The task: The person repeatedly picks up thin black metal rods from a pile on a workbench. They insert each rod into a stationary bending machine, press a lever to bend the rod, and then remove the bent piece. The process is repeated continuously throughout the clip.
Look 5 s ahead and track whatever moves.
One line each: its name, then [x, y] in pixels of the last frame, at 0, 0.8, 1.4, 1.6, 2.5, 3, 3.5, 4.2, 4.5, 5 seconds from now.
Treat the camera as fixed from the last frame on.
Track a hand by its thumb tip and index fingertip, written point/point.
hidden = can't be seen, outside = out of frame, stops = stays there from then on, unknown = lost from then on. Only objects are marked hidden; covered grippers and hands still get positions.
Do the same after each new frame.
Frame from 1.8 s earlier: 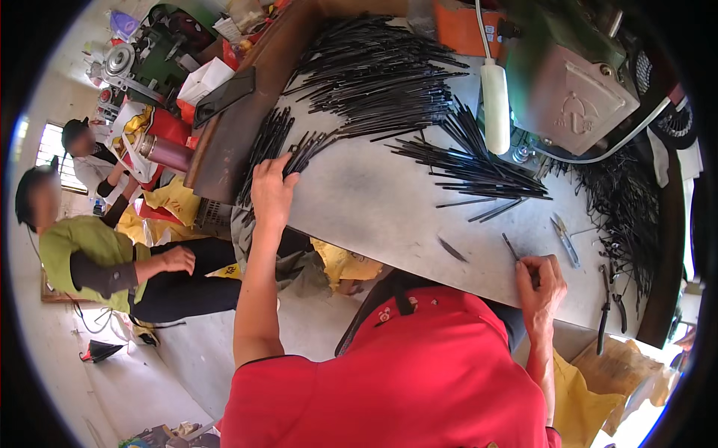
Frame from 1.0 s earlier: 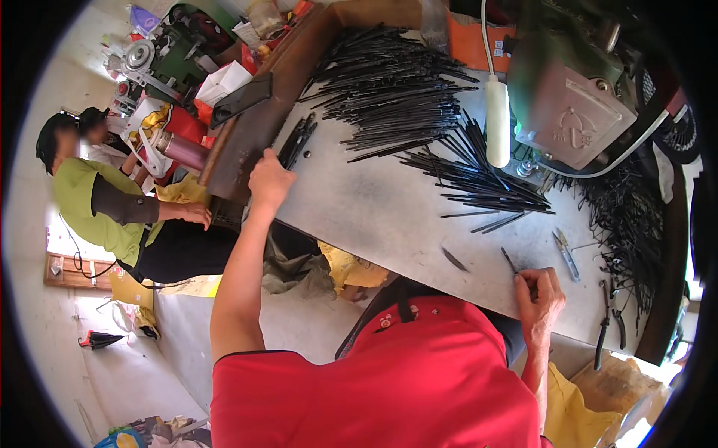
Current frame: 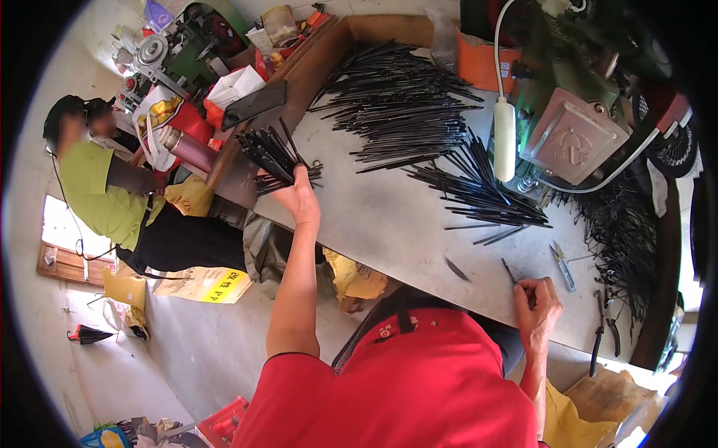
bundle of black rods: [278, 160] [284, 180] stops
short black rod: [513, 277] [512, 279] [535, 277] [533, 290] [523, 273] [521, 258] [530, 216] stops
long black rod: hidden hidden hidden hidden [471, 257] [479, 246] [485, 225] stops
left hand: [299, 163]/[279, 152] [392, 192]/[389, 171] [501, 262]/[502, 260] [443, 152]/[446, 145] [511, 233]/[512, 218] [510, 214]/[509, 200] [513, 190]/[515, 177] stops
right hand: [521, 289]/[526, 288] [518, 290]/[523, 287] [538, 276]/[529, 266] [535, 282]/[530, 271] [526, 263]/[505, 270] [520, 250]/[511, 257] [532, 201]/[524, 200] stops

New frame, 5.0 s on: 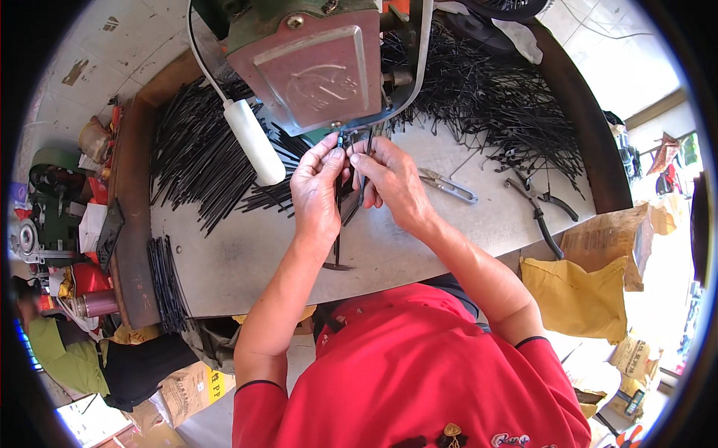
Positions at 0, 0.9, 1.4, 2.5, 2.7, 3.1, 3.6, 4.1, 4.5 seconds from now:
short black rod: [366, 168] [363, 169] [365, 169] [365, 166] [365, 166] [368, 165] [355, 168] [373, 155] [371, 134]
long black rod: [338, 205] [343, 205] [340, 208] [346, 205] [346, 204] [317, 208] [353, 216] [333, 180] [311, 142]
left hand: [339, 151]/[336, 136] [340, 153]/[336, 136] [337, 153]/[336, 141] [340, 155]/[337, 139] [341, 155]/[336, 139] [334, 149]/[332, 141] [349, 192]/[345, 178] [327, 189]/[322, 169] [306, 147]/[299, 142]
right hand: [360, 158]/[355, 161] [359, 158]/[355, 163] [357, 159]/[357, 169] [358, 157]/[357, 162] [358, 154]/[359, 161] [356, 153]/[358, 161] [344, 168]/[349, 167] [375, 145]/[373, 149] [395, 125]/[385, 130]

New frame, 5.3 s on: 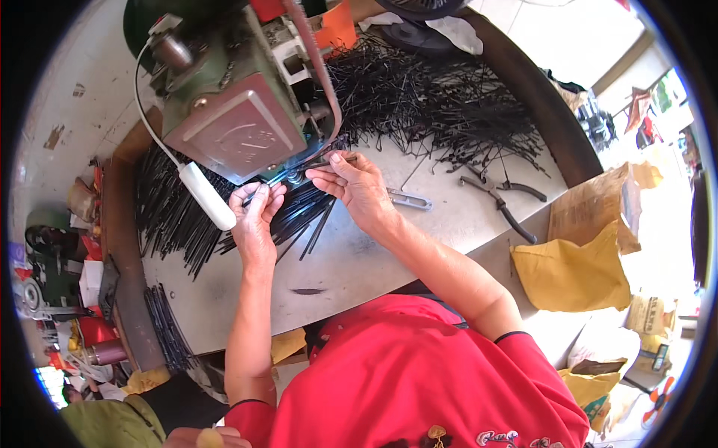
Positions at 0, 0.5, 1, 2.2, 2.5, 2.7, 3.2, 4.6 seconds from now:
short black rod: [321, 156] [326, 160] [320, 158] [247, 222] [268, 223] [273, 226] [274, 222] [294, 198]
long black rod: [275, 178] [276, 177] [281, 172] [263, 256] [290, 260] [300, 254] [300, 249] [306, 233]
left hand: [265, 186]/[261, 182] [265, 184]/[259, 181] [268, 180]/[268, 177] [235, 197]/[244, 191] [257, 198]/[262, 195] [264, 201]/[270, 199] [274, 202]/[279, 198] [299, 176]/[298, 168]
right hand: [341, 153]/[334, 156] [343, 152]/[336, 156] [346, 141]/[341, 153] [476, 152]/[477, 147] [478, 135]/[476, 133] [479, 134]/[479, 132] [475, 134]/[479, 132] [316, 173]/[317, 182]

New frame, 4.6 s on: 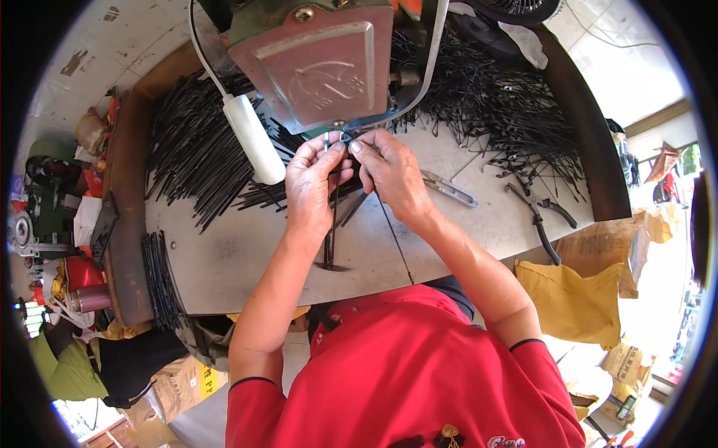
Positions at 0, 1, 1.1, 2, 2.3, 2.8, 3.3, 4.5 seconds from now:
short black rod: [328, 168] [327, 168] [327, 168] [340, 172] [337, 165] [337, 167] [330, 167] [358, 204]
long black rod: [334, 207] [333, 205] [334, 205] [368, 214] [369, 204] [368, 206] [355, 215] [366, 240]
thin black wire rod: [384, 213] [387, 208] [387, 208] [398, 209] [400, 197] [399, 198] [403, 197] [366, 235]
left hand: [338, 145]/[337, 137] [337, 143]/[336, 136] [337, 143]/[336, 135] [351, 154]/[343, 159] [349, 145]/[339, 151] [347, 145]/[335, 151] [344, 147]/[330, 152] [360, 179]/[361, 175]
right hand: [358, 145]/[357, 155] [357, 144]/[352, 153] [357, 143]/[351, 152] [368, 158]/[359, 165] [365, 145]/[355, 153] [362, 144]/[354, 154] [362, 144]/[351, 151] [533, 224]/[557, 206]

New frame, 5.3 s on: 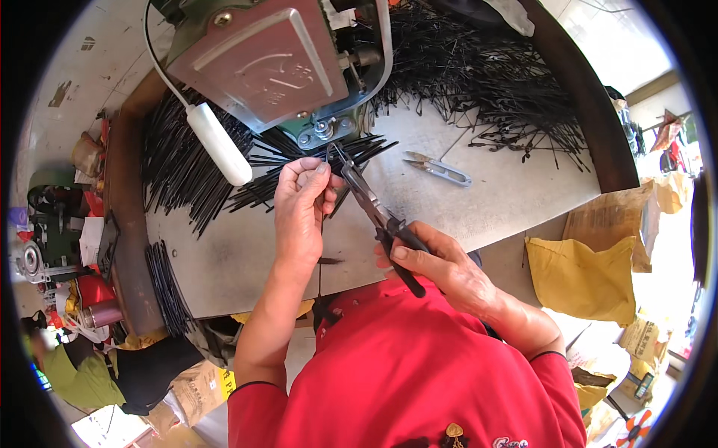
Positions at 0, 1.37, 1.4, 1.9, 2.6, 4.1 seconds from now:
long black rod: [339, 199] [337, 201] [338, 201] hidden hidden [403, 190]
black-handled pliers: [384, 221] [364, 221] [364, 221] [363, 221] [368, 217] [407, 271]
left hand: [323, 167]/[318, 161] [313, 175]/[315, 176] [313, 176]/[315, 177] [313, 178]/[315, 180] [317, 177]/[321, 181] [325, 175]/[323, 175]
right hand: [401, 252]/[390, 251] [380, 240]/[368, 237] [380, 240]/[368, 237] [383, 232]/[368, 235] [383, 232]/[376, 237] [432, 307]/[418, 264]

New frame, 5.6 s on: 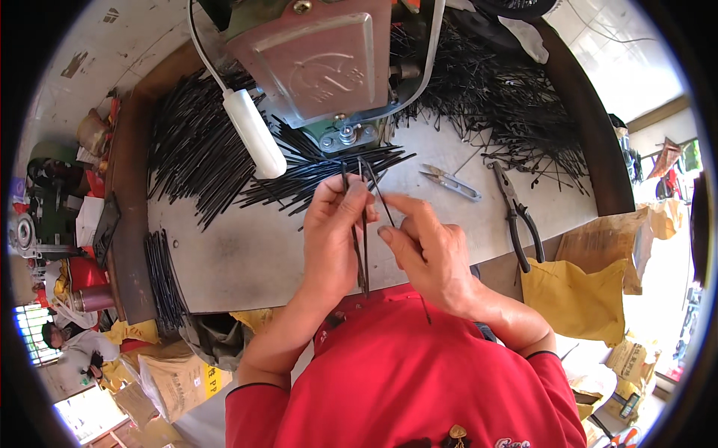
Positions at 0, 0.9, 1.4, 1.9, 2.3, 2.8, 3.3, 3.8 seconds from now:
short black rod: [349, 202] [334, 167] [338, 164] [334, 164] stops
long black rod: [365, 230] [361, 205] [366, 205] [365, 205] [364, 205] [369, 199] [368, 202] [363, 201]
thin black wire rod: [397, 233] [394, 205] [397, 201] [397, 201] [395, 201] [395, 201] [392, 202] [389, 203]
left hand: [356, 185]/[359, 179] [351, 152]/[339, 153] [353, 148]/[341, 150] [350, 148]/[338, 151] [351, 147]/[336, 152] [352, 142]/[335, 149] stops
right hand: [390, 228]/[389, 200] [376, 163]/[365, 152] [377, 158]/[361, 152] [375, 159]/[360, 152] [373, 163]/[360, 155] [376, 158]/[362, 150] [373, 159]/[359, 153] [369, 162]/[357, 153]

